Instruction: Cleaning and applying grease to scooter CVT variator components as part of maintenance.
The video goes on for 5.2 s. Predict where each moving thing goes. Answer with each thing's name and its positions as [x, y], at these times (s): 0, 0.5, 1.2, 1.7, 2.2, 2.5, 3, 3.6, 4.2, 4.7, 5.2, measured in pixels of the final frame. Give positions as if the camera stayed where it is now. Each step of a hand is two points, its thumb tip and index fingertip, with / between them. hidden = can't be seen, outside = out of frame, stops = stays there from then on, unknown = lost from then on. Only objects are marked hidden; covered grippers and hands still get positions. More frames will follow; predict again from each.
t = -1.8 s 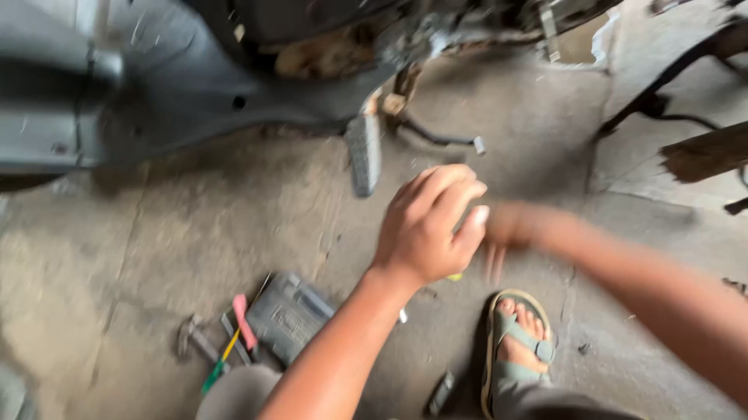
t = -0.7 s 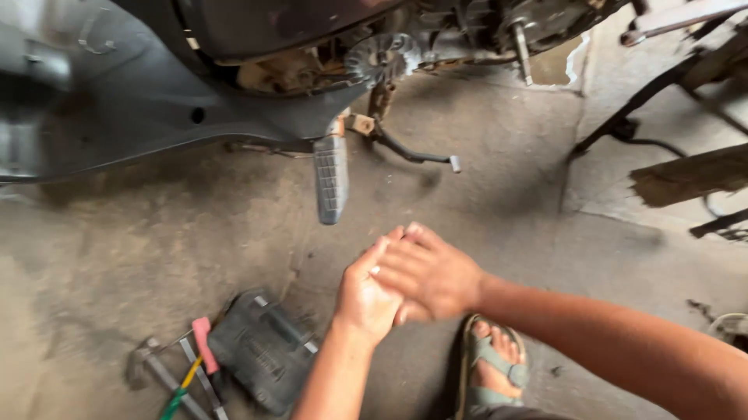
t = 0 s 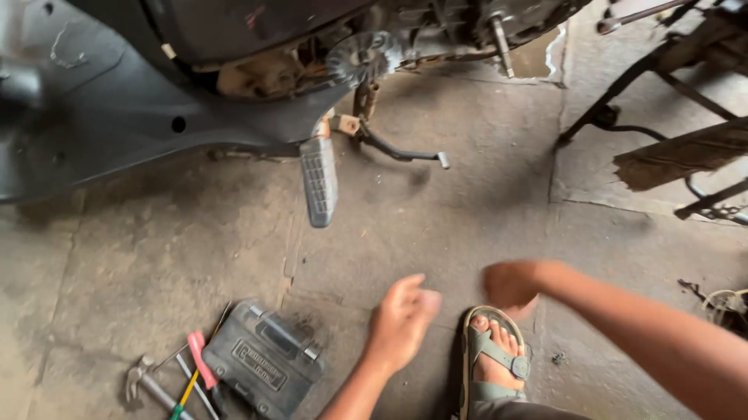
finned aluminium variator fan plate: [363, 56] [363, 56] [359, 54] [359, 58] [360, 60] [367, 64] [384, 141] [248, 378] [254, 372] stops
left hand: [419, 294]/[422, 288] [351, 292]/[360, 308] [339, 155]/[315, 169] [334, 156]/[315, 171] [334, 159]/[315, 172] [335, 161]/[318, 173] [337, 158]/[314, 169] [316, 241]/[311, 239] outside outside outside
right hand: [483, 286]/[476, 272] [463, 216]/[452, 203] [378, 61]/[353, 64] [361, 57]/[365, 74] [379, 67]/[363, 70] [411, 46]/[373, 78] [395, 103]/[383, 118] [262, 408]/[236, 360] [282, 364]/[272, 329] [386, 363]/[375, 325] [369, 410]/[365, 371]

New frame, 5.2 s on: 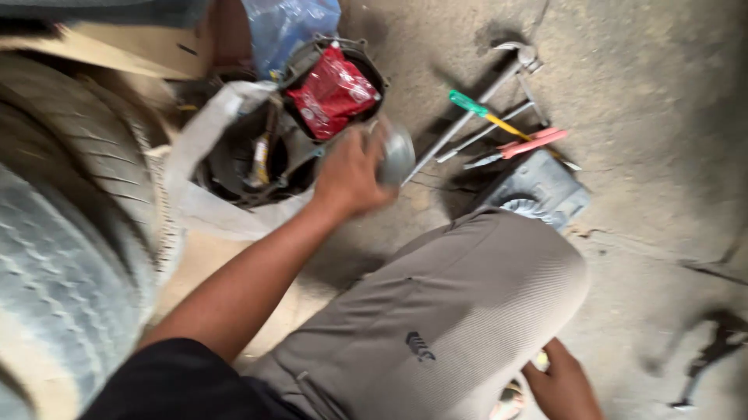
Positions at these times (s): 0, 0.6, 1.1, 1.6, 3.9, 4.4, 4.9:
smooth silver variator pulley: [388, 155] [384, 206] stops
dirty metal CVT cover: [292, 126] [292, 126] [292, 126] [302, 133] [410, 62] [400, 56] [402, 64]
red plastic packet: [331, 93] [331, 93] [367, 120] [349, 118] [456, 8] [432, 5] [432, 5]
left hand: [394, 189]/[383, 119] [352, 109]/[340, 91] [349, 140]/[344, 113] [332, 173]/[302, 90] [463, 47]/outside [443, 74]/[398, 38] [284, 160]/[277, 149]
right hand: [521, 359]/[533, 339] [533, 357]/[543, 342] [528, 340]/[541, 331] [530, 338]/[542, 332] unknown

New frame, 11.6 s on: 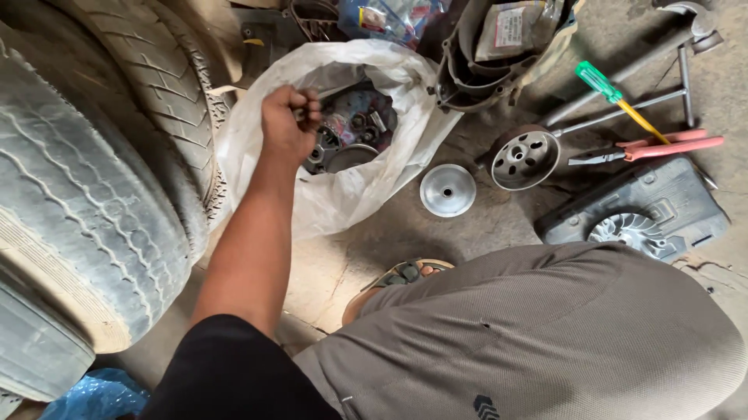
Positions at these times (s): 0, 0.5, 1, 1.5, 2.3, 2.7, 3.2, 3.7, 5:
notched grey ramp plate: hidden [315, 144] [313, 134] outside outside outside outside outside outside
left hand: [315, 93]/[322, 102] [306, 137]/[299, 120] [315, 155]/[312, 126] outside outside outside outside outside outside

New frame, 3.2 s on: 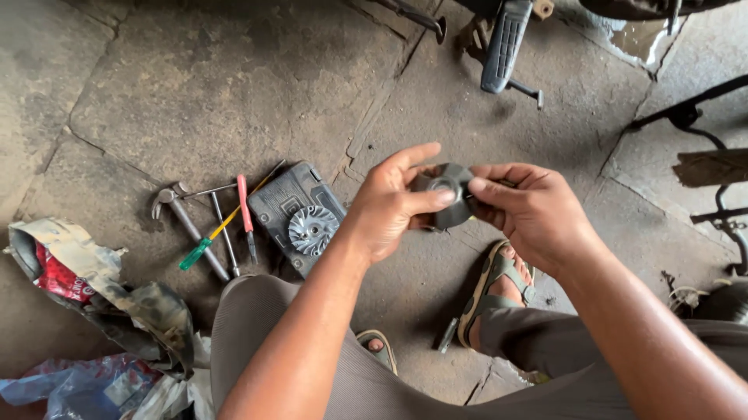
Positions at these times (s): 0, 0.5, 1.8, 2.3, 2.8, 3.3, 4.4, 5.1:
notched grey ramp plate: [442, 195] [418, 170] [423, 178] [425, 176] [431, 174] [430, 191] [406, 172] [408, 178]
small U-shaped slider clips: [473, 190] [464, 180] [454, 179] [458, 177] [465, 173] [474, 189] [449, 174] [443, 180]
left hand: [448, 192]/[437, 145] [419, 166]/[416, 130] [430, 180]/[426, 139] [430, 180]/[428, 136] [433, 183]/[429, 155] [429, 206]/[423, 180] [403, 173]/[401, 146] [409, 179]/[406, 152]
right hand: [485, 177]/[472, 172] [480, 177]/[468, 168] [468, 173]/[469, 166] [467, 175]/[463, 161] [475, 175]/[474, 158] [463, 208]/[461, 175] [467, 169]/[452, 160] [454, 178]/[448, 165]

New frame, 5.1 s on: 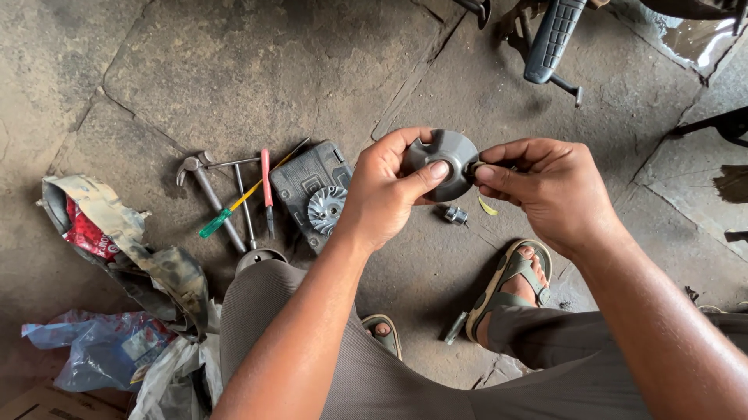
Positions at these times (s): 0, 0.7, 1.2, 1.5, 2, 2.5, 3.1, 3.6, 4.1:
notched grey ramp plate: [442, 165] [435, 173] [429, 206] [429, 205] [429, 212] [428, 216] [432, 221] [443, 202] [414, 129]
small U-shaped slider clips: [477, 170] [521, 155] [495, 165] [489, 174] [463, 185] [453, 194] [456, 203] [470, 179] [484, 154]
left hand: [443, 166]/[441, 137] [423, 139]/[431, 143] [440, 147]/[442, 169] [440, 146]/[441, 170] [445, 155]/[442, 179] [445, 163]/[442, 161] [455, 175]/[451, 160] [446, 158]/[448, 140] [391, 131]/[397, 118]
right hand: [489, 169]/[483, 155] [532, 152]/[507, 127] [501, 167]/[488, 160] [502, 175]/[485, 163] [485, 176]/[469, 171] [466, 194]/[455, 173] [472, 194]/[462, 189] [484, 171]/[466, 170] [496, 161]/[485, 143]

